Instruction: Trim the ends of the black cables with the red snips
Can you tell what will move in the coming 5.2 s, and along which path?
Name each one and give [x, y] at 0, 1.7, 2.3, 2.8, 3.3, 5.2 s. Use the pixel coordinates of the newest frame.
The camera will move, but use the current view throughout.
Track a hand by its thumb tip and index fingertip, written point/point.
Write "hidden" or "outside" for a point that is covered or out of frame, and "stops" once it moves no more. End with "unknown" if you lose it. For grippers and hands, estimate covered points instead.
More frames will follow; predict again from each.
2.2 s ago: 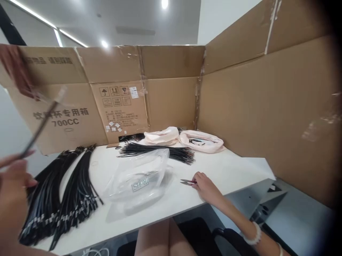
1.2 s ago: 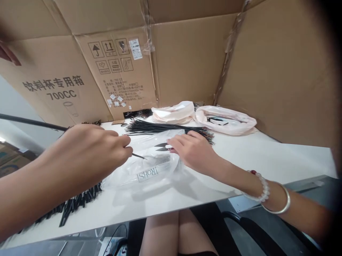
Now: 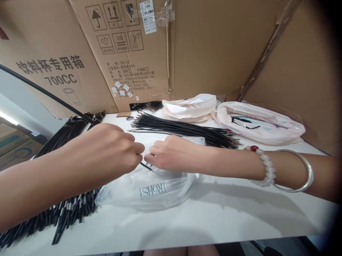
black cable: [67, 105] hidden hidden [55, 126] [56, 153] hidden

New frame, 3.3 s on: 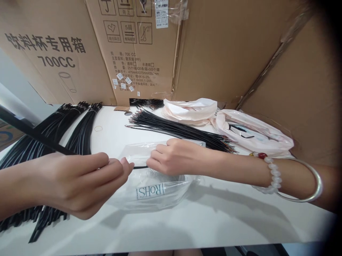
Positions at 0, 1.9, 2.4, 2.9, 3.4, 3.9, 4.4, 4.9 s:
black cable: [48, 142] hidden [42, 124] [44, 116] [47, 111] [41, 114] [31, 139] [34, 144]
right hand: [158, 156]/[161, 163] [160, 152]/[161, 161] [157, 155]/[160, 162] [158, 156]/[161, 163] [161, 156]/[163, 163] [161, 153]/[164, 161] [162, 153]/[165, 161] [166, 150]/[167, 159]

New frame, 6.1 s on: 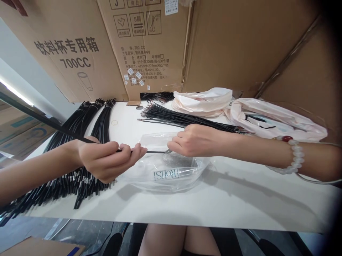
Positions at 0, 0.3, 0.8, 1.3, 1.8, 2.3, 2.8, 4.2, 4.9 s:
black cable: [67, 132] [67, 137] [65, 137] [73, 106] [79, 99] [83, 105] [88, 100] [96, 105] [96, 114]
left hand: [126, 148]/[139, 152] [124, 145]/[140, 154] [122, 147]/[138, 154] [134, 138]/[143, 140] [134, 135]/[140, 138] [137, 132]/[139, 139] [145, 133]/[142, 141] [146, 138]/[136, 137] [153, 143]/[135, 139]

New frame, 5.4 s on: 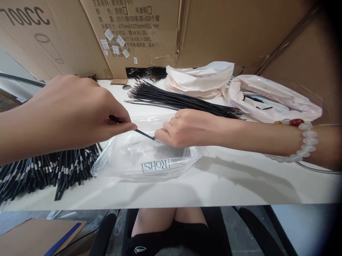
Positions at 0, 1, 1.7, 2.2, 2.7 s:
black cable: [37, 84] [30, 88] [87, 107] [110, 115] [109, 119]

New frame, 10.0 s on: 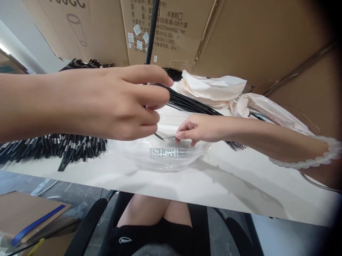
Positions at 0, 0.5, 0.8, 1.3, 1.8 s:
black cable: [150, 51] [129, 42] [124, 40] [120, 42] [118, 42]
left hand: [150, 126]/[146, 125] [147, 110]/[128, 114] [149, 110]/[129, 112] [147, 110]/[129, 112] [146, 107]/[132, 113]
right hand: [175, 138]/[178, 147] [173, 135]/[183, 143] [170, 132]/[192, 134] [169, 134]/[174, 144] [170, 133]/[176, 144]

